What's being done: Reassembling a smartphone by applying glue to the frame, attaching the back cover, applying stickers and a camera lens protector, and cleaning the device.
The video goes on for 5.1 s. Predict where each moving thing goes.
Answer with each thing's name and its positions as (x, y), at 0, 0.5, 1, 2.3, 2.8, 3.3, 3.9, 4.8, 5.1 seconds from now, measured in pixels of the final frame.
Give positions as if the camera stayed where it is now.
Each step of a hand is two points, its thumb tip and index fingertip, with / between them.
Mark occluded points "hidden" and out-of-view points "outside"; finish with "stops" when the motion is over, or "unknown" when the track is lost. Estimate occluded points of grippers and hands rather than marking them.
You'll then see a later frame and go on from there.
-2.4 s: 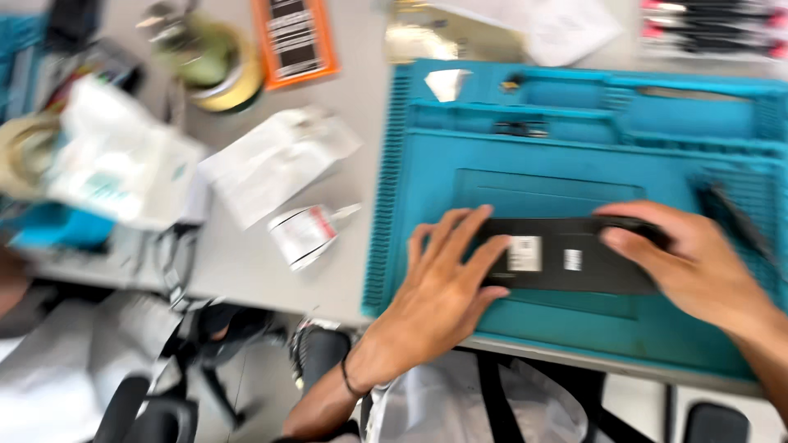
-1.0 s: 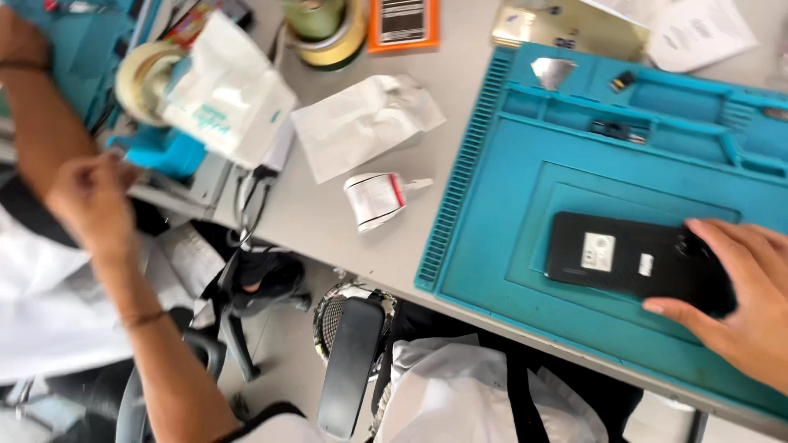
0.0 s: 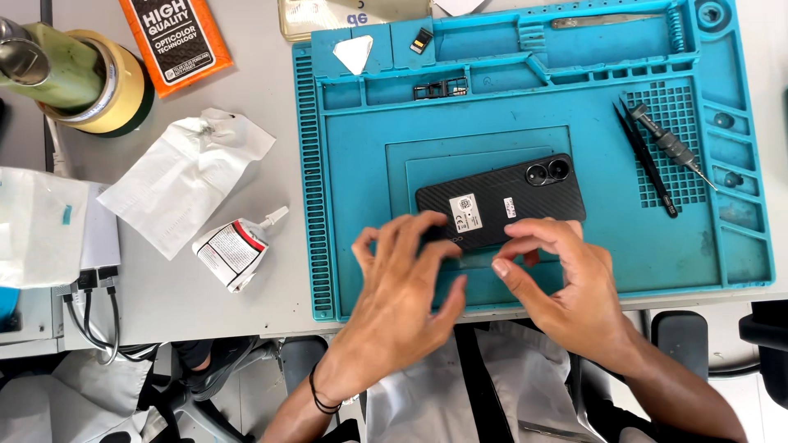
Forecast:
black smartphone with carbon-pattern back: (500, 202) (500, 202) (500, 202) (499, 196) (500, 197) (499, 196) (501, 197) (508, 199) (527, 202)
strip of clear tape: (478, 257) (460, 252) (460, 251) (497, 244) (488, 246) (492, 245) (497, 245) hidden hidden
left hand: (462, 279)/(455, 256) (416, 275)/(436, 252) (412, 275)/(444, 253) (454, 248)/(472, 241) (436, 241)/(450, 257) (481, 233)/(477, 264) (449, 244)/(448, 275) (497, 246)/(491, 159) (544, 253)/(486, 188)
right hand: (499, 266)/(506, 232) (479, 255)/(496, 223) (476, 252)/(497, 222) (532, 216)/(518, 209) (525, 227)/(517, 211) (525, 228)/(519, 212) (524, 227)/(518, 212) (604, 226)/(597, 211) (540, 217)/(533, 165)

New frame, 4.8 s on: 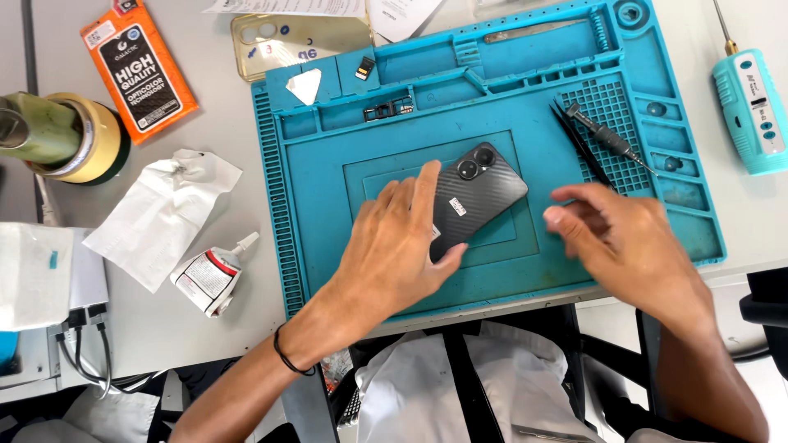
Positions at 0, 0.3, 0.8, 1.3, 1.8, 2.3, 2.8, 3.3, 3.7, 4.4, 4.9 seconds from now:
black smartphone with carbon-pattern back: (462, 203) (474, 204) (450, 210) (415, 192) (423, 196) stops
strip of clear tape: hidden hidden hidden hidden hidden hidden (55, 394) (450, 270) (450, 237) (453, 227) (453, 224)
left hand: (459, 248)/(438, 167) (490, 249)/(427, 195) (398, 309)/(395, 282) (2, 388)/(25, 376) outside outside (79, 391)/(89, 385) (436, 296)/(446, 280) (416, 263)/(420, 238) (420, 262)/(439, 230) (419, 264)/(439, 230)
right hand: (553, 218)/(550, 205) (487, 217)/(480, 169) (435, 191)/(406, 183) (435, 234)/(397, 161) (440, 232)/(406, 164) (439, 230)/(407, 163) (465, 219)/(447, 178) (464, 277)/(457, 236) (490, 238)/(505, 206) (476, 230)/(492, 197) (475, 231)/(506, 196)

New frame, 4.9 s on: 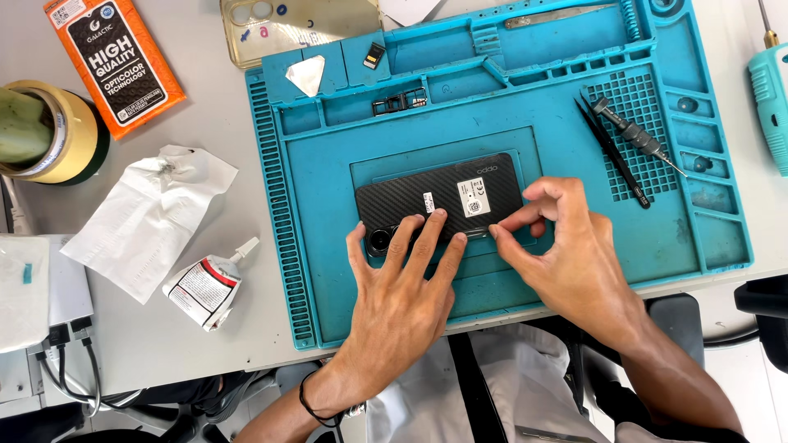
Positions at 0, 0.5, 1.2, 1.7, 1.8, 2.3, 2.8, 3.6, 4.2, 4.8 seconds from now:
strip of clear tape: (478, 231) (486, 229) (505, 229) (505, 229) (505, 229) (505, 229) hidden hidden hidden hidden
left hand: (435, 272)/(460, 236) (463, 261)/(459, 237) (450, 233)/(467, 227) (462, 222)/(464, 245) (475, 219)/(469, 247) (457, 236)/(457, 249) (460, 234)/(461, 242) (432, 247)/(418, 229) (430, 246)/(423, 227) (444, 256)/(419, 226)
right hand: (496, 235)/(531, 198) (523, 219)/(539, 200) (534, 222)/(510, 205) (529, 231)/(508, 205) (530, 231)/(509, 205) (519, 234)/(511, 207) (499, 228)/(488, 229) (461, 222)/(458, 235) (469, 216)/(480, 228) (482, 209)/(492, 158)

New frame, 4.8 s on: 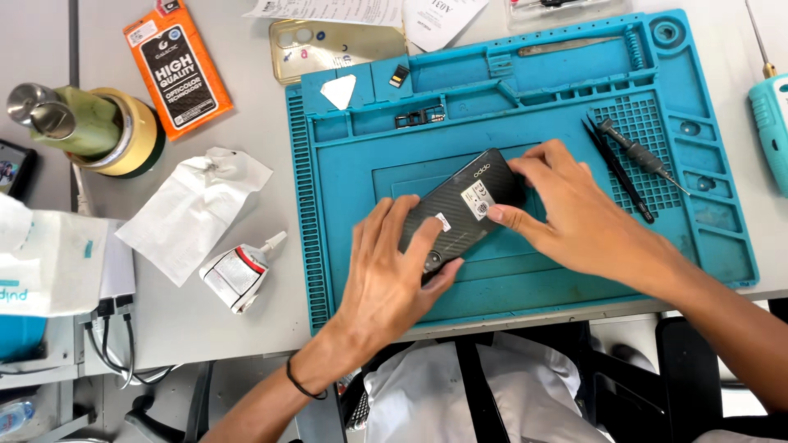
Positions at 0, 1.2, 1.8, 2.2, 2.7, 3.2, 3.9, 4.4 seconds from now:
black smartphone with carbon-pattern back: (452, 218) (466, 203) (468, 201) (470, 194) stops
left hand: (456, 254)/(435, 223) (432, 281)/(457, 275) (444, 294)/(464, 278) outside outside outside (426, 311)/(451, 299) (469, 283)/(482, 237)
right hand: (493, 212)/(505, 168) (458, 196)/(462, 135) (479, 272)/(466, 231) (494, 267)/(477, 230) (491, 267)/(476, 232) (489, 266)/(476, 232) (510, 272)/(499, 227) (494, 282)/(497, 256)

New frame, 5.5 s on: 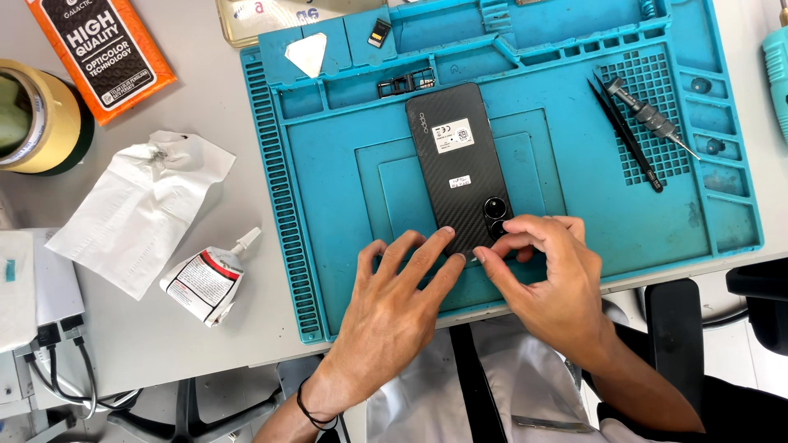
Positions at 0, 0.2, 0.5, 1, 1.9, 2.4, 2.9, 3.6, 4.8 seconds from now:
left hand: (416, 276)/(458, 260) (424, 275)/(456, 257) (425, 275)/(451, 249) (413, 279)/(456, 259) (421, 272)/(456, 261) (444, 268)/(463, 256) (452, 260)/(463, 263) (449, 258)/(456, 260) (410, 269)/(425, 260)
right hand: (482, 249)/(506, 227) (486, 261)/(508, 235) (482, 274)/(506, 244) (480, 259)/(502, 225) (506, 247)/(525, 241) (503, 262)/(482, 253) (503, 274)/(494, 252) (469, 253)/(498, 265) (474, 263)/(487, 257)

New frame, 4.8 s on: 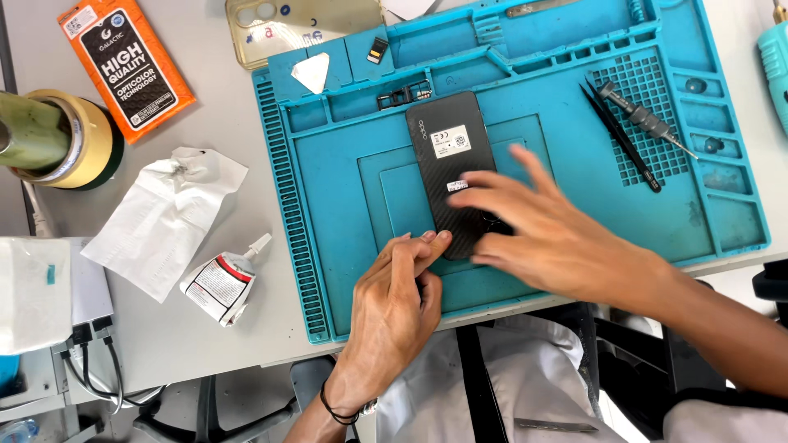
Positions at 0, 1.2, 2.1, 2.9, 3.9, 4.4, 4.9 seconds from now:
black smartphone with carbon-pattern back: (459, 176) (516, 185) (458, 182) stops
left hand: (413, 267)/(426, 258) (465, 259)/(445, 211) (461, 111)/(468, 109) (331, 270)/(337, 247) outside outside (186, 388)/(201, 366)
right hand: (474, 261)/(487, 255) (529, 139)/(508, 120) (485, 268)/(481, 220) (498, 259)/(514, 254) (557, 274)/(547, 250) (551, 277)/(540, 249) (551, 269)/(542, 261)

